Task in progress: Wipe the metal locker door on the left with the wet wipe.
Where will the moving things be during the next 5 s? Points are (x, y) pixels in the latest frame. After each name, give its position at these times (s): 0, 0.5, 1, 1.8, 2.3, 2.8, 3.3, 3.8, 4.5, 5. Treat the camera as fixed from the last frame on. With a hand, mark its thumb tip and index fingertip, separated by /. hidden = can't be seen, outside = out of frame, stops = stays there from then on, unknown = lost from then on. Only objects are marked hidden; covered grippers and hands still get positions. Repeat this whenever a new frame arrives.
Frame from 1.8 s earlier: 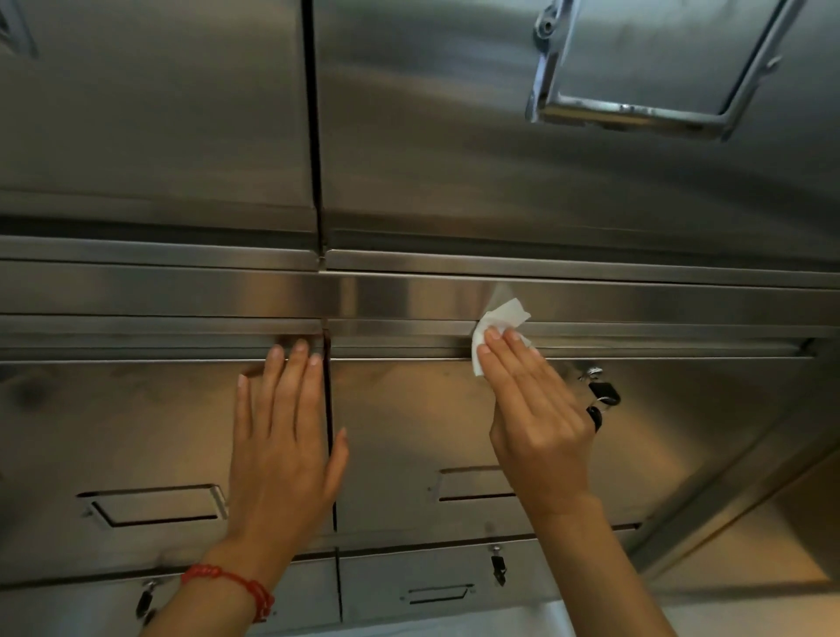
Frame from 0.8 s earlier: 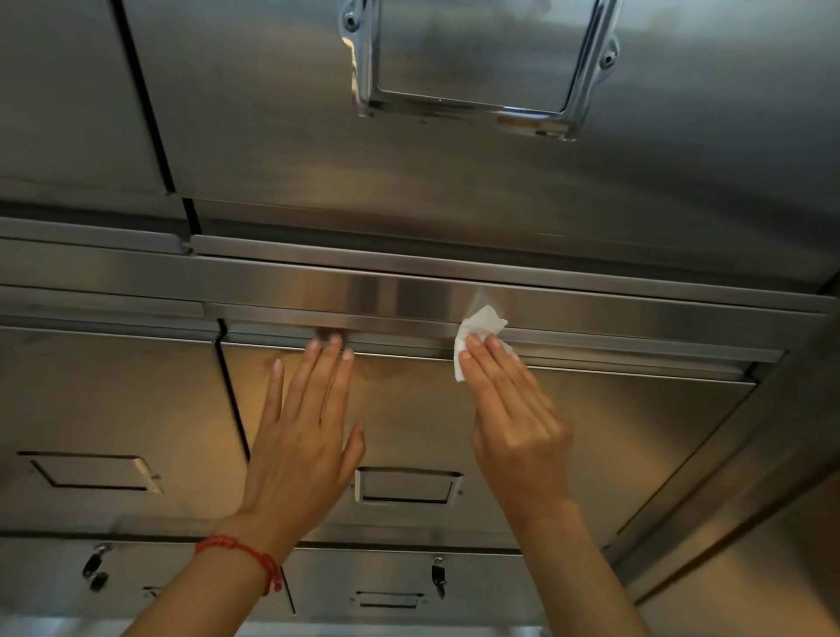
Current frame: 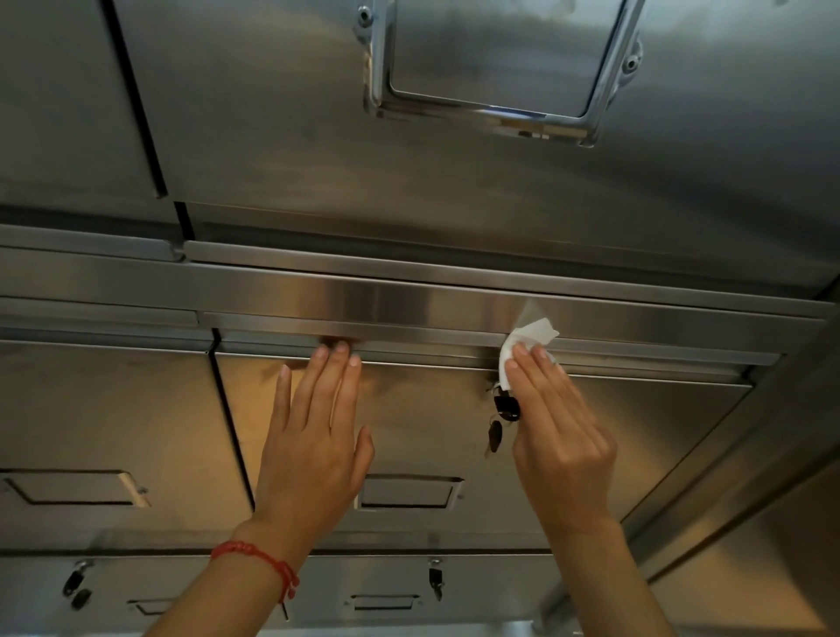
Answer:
white wet wipe: (526, 341) (538, 340) (534, 339) (576, 341) (581, 342) (577, 342) (582, 344) (582, 344) (571, 346) (539, 341)
right hand: (522, 381)/(516, 355) (534, 379)/(527, 354) (530, 376)/(522, 352) (567, 391)/(565, 357) (569, 391)/(567, 356) (574, 390)/(567, 358) (574, 394)/(567, 358) (577, 396)/(573, 361) (563, 391)/(559, 360) (531, 387)/(525, 356)

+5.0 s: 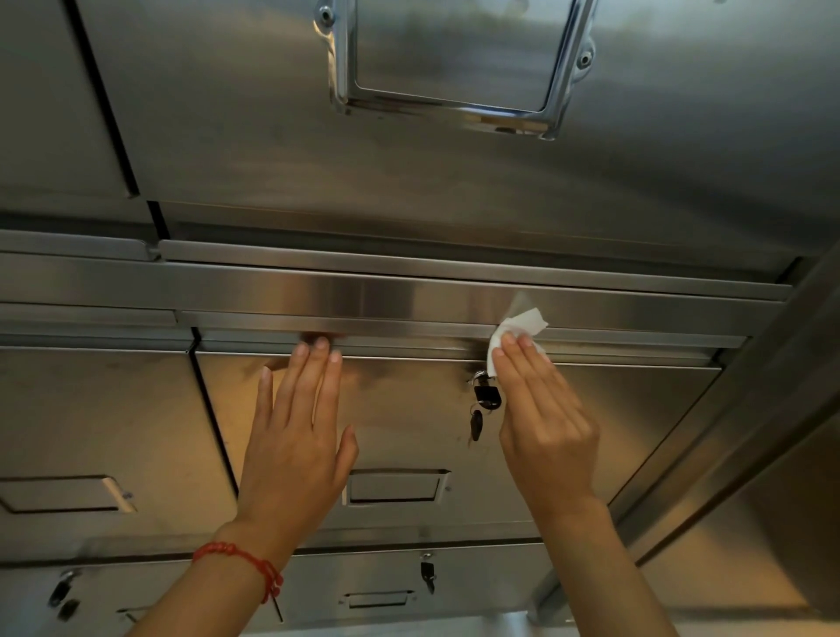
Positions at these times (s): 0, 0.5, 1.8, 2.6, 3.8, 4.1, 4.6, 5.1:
white wet wipe: (516, 331) (513, 329) (572, 333) (645, 335) (645, 336) (635, 336) (668, 337) (702, 337)
left hand: (348, 416)/(329, 351) (350, 416)/(331, 350) (452, 426)/(431, 362) (523, 414)/(499, 358) stops
right hand: (510, 376)/(502, 346) (512, 368)/(502, 343) (576, 377)/(565, 347) (634, 383)/(639, 350) (636, 380)/(639, 350) (631, 377)/(628, 350) (665, 376)/(664, 352) (698, 376)/(692, 351)

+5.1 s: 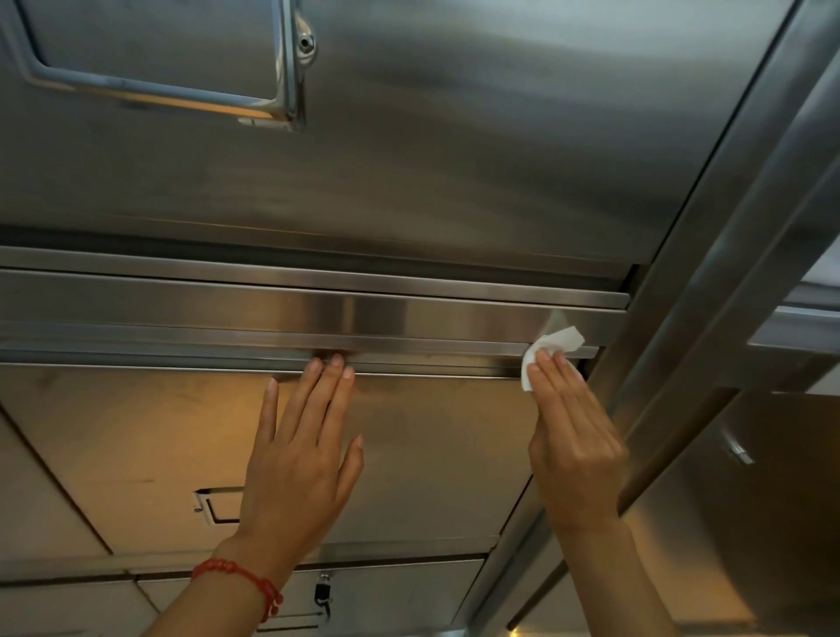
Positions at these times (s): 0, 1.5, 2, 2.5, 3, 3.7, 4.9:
white wet wipe: (550, 347) (557, 351) (574, 352) (552, 350) (531, 350) (506, 348) (460, 344)
right hand: (544, 388)/(540, 361) (558, 391)/(547, 365) (576, 390)/(566, 364) (549, 392)/(544, 364) (520, 392)/(519, 363) (495, 394)/(496, 361) (459, 380)/(450, 356)

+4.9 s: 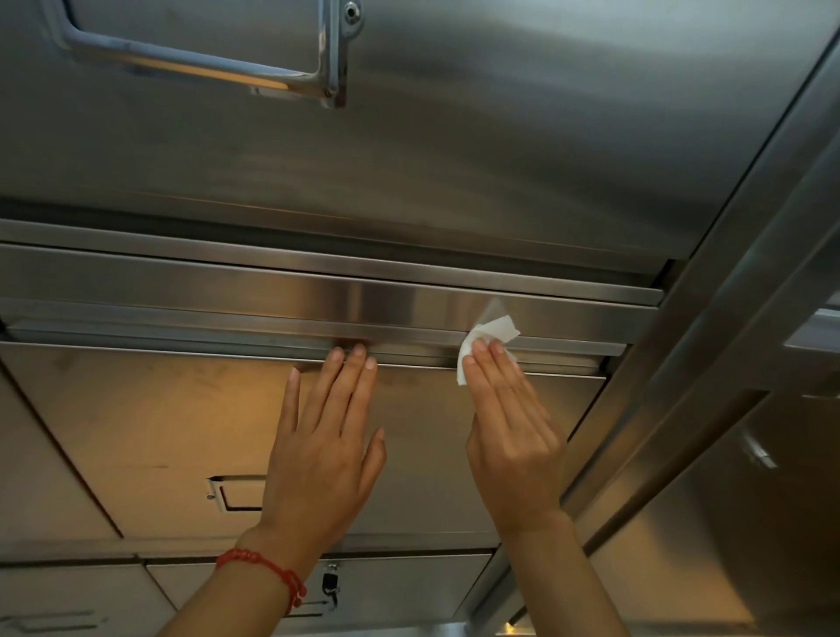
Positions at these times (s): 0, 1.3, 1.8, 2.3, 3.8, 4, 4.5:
white wet wipe: (486, 338) (565, 343) (607, 345) (550, 344) (350, 328) (327, 327) (265, 322)
left hand: (376, 420)/(364, 357) (377, 417)/(364, 353) (379, 417)/(363, 354) (377, 416)/(363, 354) (289, 431)/(283, 363) (268, 429)/(263, 362) (219, 426)/(217, 358)
right hand: (484, 375)/(476, 350) (566, 382)/(556, 355) (608, 382)/(594, 357) (546, 384)/(540, 356) (347, 367)/(344, 340) (328, 364)/(323, 340) (264, 363)/(266, 334)

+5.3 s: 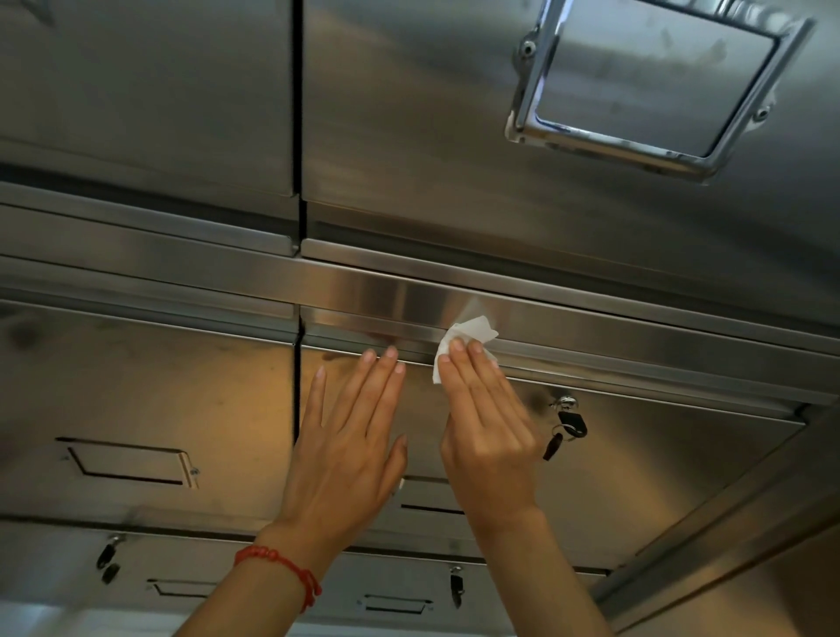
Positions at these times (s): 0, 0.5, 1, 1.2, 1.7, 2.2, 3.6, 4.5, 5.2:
white wet wipe: (463, 338) (432, 334) (404, 347) (392, 346) (285, 316) (205, 292) (233, 299) (265, 303) (210, 293)
left hand: (400, 428)/(393, 363) (375, 425)/(365, 365) (335, 437)/(319, 382) (308, 448)/(295, 383) (192, 412)/(203, 358) (84, 374)/(115, 329) (99, 374)/(94, 308) (98, 374)/(99, 309) (92, 378)/(104, 314)
right hand: (471, 371)/(453, 349) (446, 371)/(426, 346) (413, 399)/(397, 370) (398, 405)/(384, 372) (275, 372)/(284, 344) (186, 341)/(203, 319) (234, 337)/(212, 313) (258, 338)/(256, 318) (208, 328)/(199, 308)

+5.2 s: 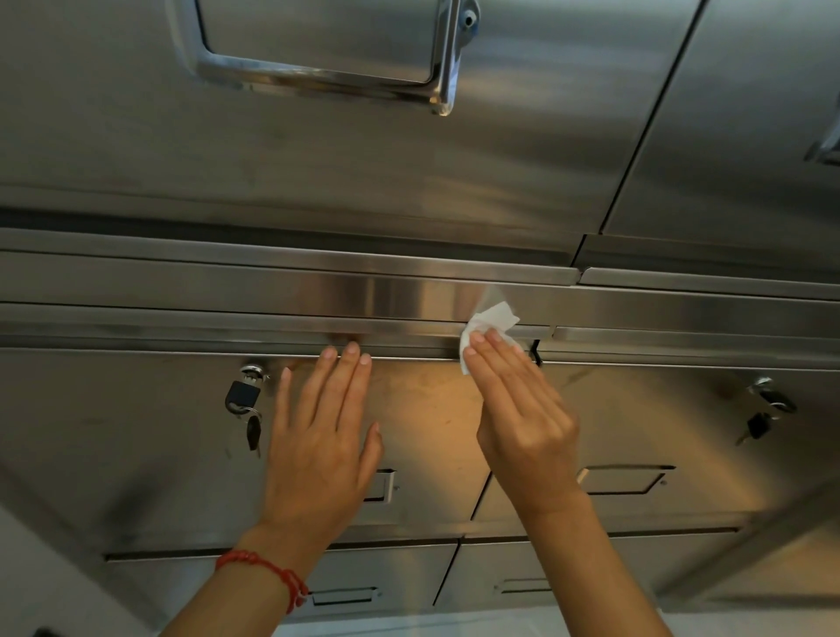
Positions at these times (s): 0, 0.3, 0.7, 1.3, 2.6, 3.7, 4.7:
white wet wipe: (488, 327) (476, 325) (464, 326) (472, 326) (414, 326) (425, 326) (352, 331)
left hand: (373, 416)/(358, 355) (373, 415)/(358, 354) (372, 415)/(358, 354) (371, 417)/(358, 358) (374, 416)/(361, 356) (373, 418)/(357, 359) (308, 443)/(289, 368)
right hand: (497, 359)/(475, 341) (485, 358)/(460, 340) (469, 356)/(448, 340) (476, 360)/(455, 339) (420, 360)/(401, 339) (429, 360)/(409, 341) (356, 377)/(342, 355)

